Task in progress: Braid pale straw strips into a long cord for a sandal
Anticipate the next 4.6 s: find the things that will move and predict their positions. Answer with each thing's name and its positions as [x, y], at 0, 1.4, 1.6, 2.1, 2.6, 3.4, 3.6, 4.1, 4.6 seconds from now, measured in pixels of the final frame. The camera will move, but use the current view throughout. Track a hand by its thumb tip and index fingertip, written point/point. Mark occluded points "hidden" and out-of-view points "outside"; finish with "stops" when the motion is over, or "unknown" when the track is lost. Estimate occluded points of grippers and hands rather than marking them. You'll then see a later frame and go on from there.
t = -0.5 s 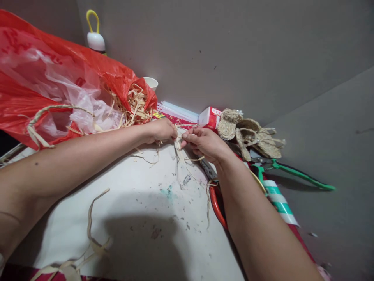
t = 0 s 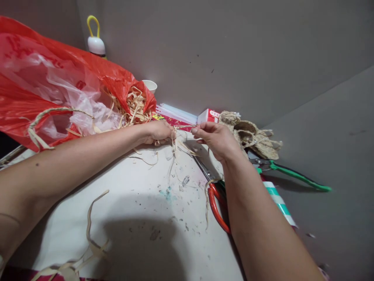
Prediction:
right hand: [189, 130]/[196, 133] [183, 143]/[184, 139] [187, 142]/[188, 140] [188, 149]/[189, 148] [184, 138]/[186, 140] [179, 141]/[179, 139] [179, 141]/[178, 145] [177, 142]/[182, 146] [175, 142]/[180, 142]

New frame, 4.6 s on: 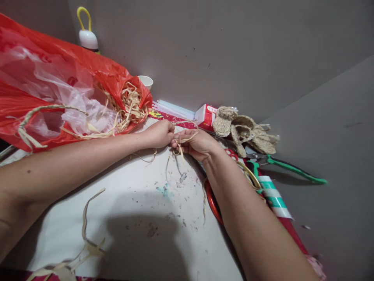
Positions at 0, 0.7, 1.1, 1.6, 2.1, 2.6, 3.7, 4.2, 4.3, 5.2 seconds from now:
partly braided pale straw strips: [176, 145] [170, 138] [164, 136] [169, 137] [171, 141] [173, 142] [173, 139] [173, 138] stops
left hand: [172, 136]/[172, 142] [174, 135]/[170, 137] [174, 131]/[169, 131] [171, 133]/[168, 132] [170, 139]/[170, 137] [174, 141]/[172, 142] unknown
right hand: [172, 138]/[176, 139] [169, 137]/[169, 139] [169, 137]/[164, 136] [174, 141]/[171, 140] [176, 140]/[168, 143] [179, 137]/[176, 142] [180, 126]/[177, 121] [170, 140]/[168, 140] [171, 143]/[167, 140] [173, 139]/[177, 140]

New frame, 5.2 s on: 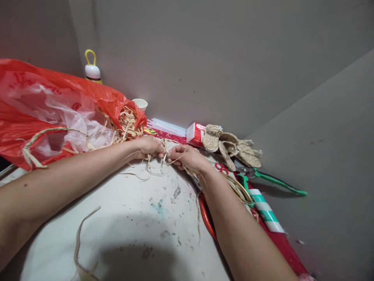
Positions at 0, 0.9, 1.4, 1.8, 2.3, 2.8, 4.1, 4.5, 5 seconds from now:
right hand: [167, 156]/[171, 157] [169, 154]/[170, 156] [168, 154]/[170, 160] [163, 156]/[162, 160] [169, 148]/[170, 156] [166, 154]/[167, 153] [169, 157]/[171, 159] [167, 154]/[169, 158] [168, 155]/[172, 159]

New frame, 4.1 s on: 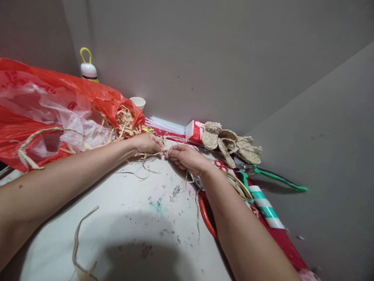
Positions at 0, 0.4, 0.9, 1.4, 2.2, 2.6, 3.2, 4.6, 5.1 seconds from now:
left hand: [164, 152]/[166, 152] [164, 153]/[165, 154] [164, 153]/[168, 154] [163, 153]/[167, 154] [165, 156]/[168, 156] [169, 159]/[168, 159] [166, 152]/[166, 154] [167, 155]/[165, 155] [161, 152]/[163, 157]

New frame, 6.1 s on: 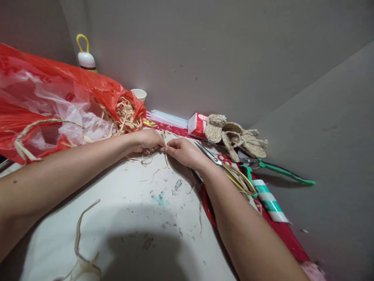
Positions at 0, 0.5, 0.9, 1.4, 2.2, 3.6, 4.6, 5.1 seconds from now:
left hand: [165, 148]/[162, 149] [165, 148]/[162, 148] [166, 145]/[159, 143] [168, 146]/[165, 150] [167, 150]/[164, 151] [167, 155]/[168, 161] [160, 146]/[154, 148] unknown
right hand: [162, 151]/[170, 155] [166, 149]/[167, 156] [162, 153]/[162, 157] [177, 129]/[180, 143] [166, 146]/[171, 152] [165, 149]/[175, 151] [164, 150]/[166, 154] [164, 151]/[167, 154]

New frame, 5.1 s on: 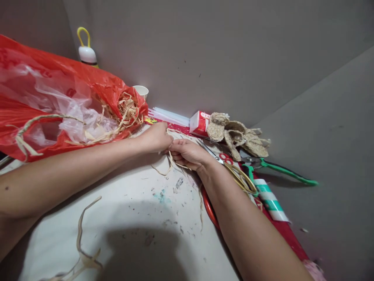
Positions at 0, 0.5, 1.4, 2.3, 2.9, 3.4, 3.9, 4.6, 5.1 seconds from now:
partly braided pale straw strips: [170, 150] [169, 147] [167, 148] [163, 138] [167, 145] [166, 144] [164, 145] [168, 144] [165, 145]
right hand: [165, 149]/[169, 152] [167, 147]/[168, 151] [173, 145]/[172, 149] [160, 150]/[158, 154] [173, 133]/[172, 137] [163, 140]/[167, 148] [165, 147]/[170, 150] [165, 148]/[176, 150] [162, 146]/[168, 149]

